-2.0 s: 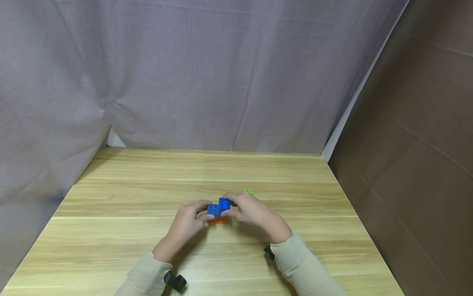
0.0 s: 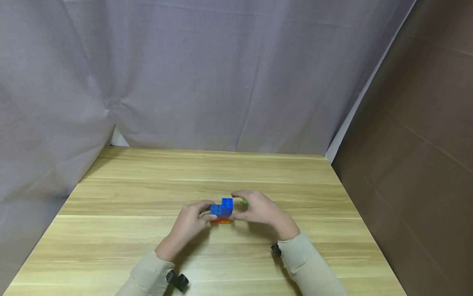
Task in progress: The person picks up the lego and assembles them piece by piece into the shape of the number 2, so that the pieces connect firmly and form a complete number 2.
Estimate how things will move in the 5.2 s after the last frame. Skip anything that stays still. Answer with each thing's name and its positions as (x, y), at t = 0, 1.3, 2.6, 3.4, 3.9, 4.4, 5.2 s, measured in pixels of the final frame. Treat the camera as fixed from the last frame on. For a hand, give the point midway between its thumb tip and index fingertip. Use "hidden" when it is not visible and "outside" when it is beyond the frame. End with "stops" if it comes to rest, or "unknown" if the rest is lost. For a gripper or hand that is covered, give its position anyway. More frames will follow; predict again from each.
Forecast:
right hand: (239, 204) (256, 198) (254, 202) (252, 200) (250, 200) (248, 200) (247, 197)

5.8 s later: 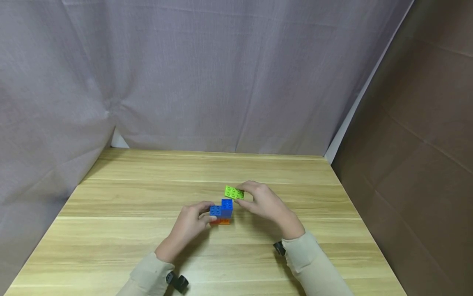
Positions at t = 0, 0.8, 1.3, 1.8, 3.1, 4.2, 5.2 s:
lime green flat lego plate: (235, 193) (231, 195) (229, 198) (227, 200) (222, 201) stops
right hand: (244, 195) (240, 197) (238, 201) (236, 203) (232, 203) stops

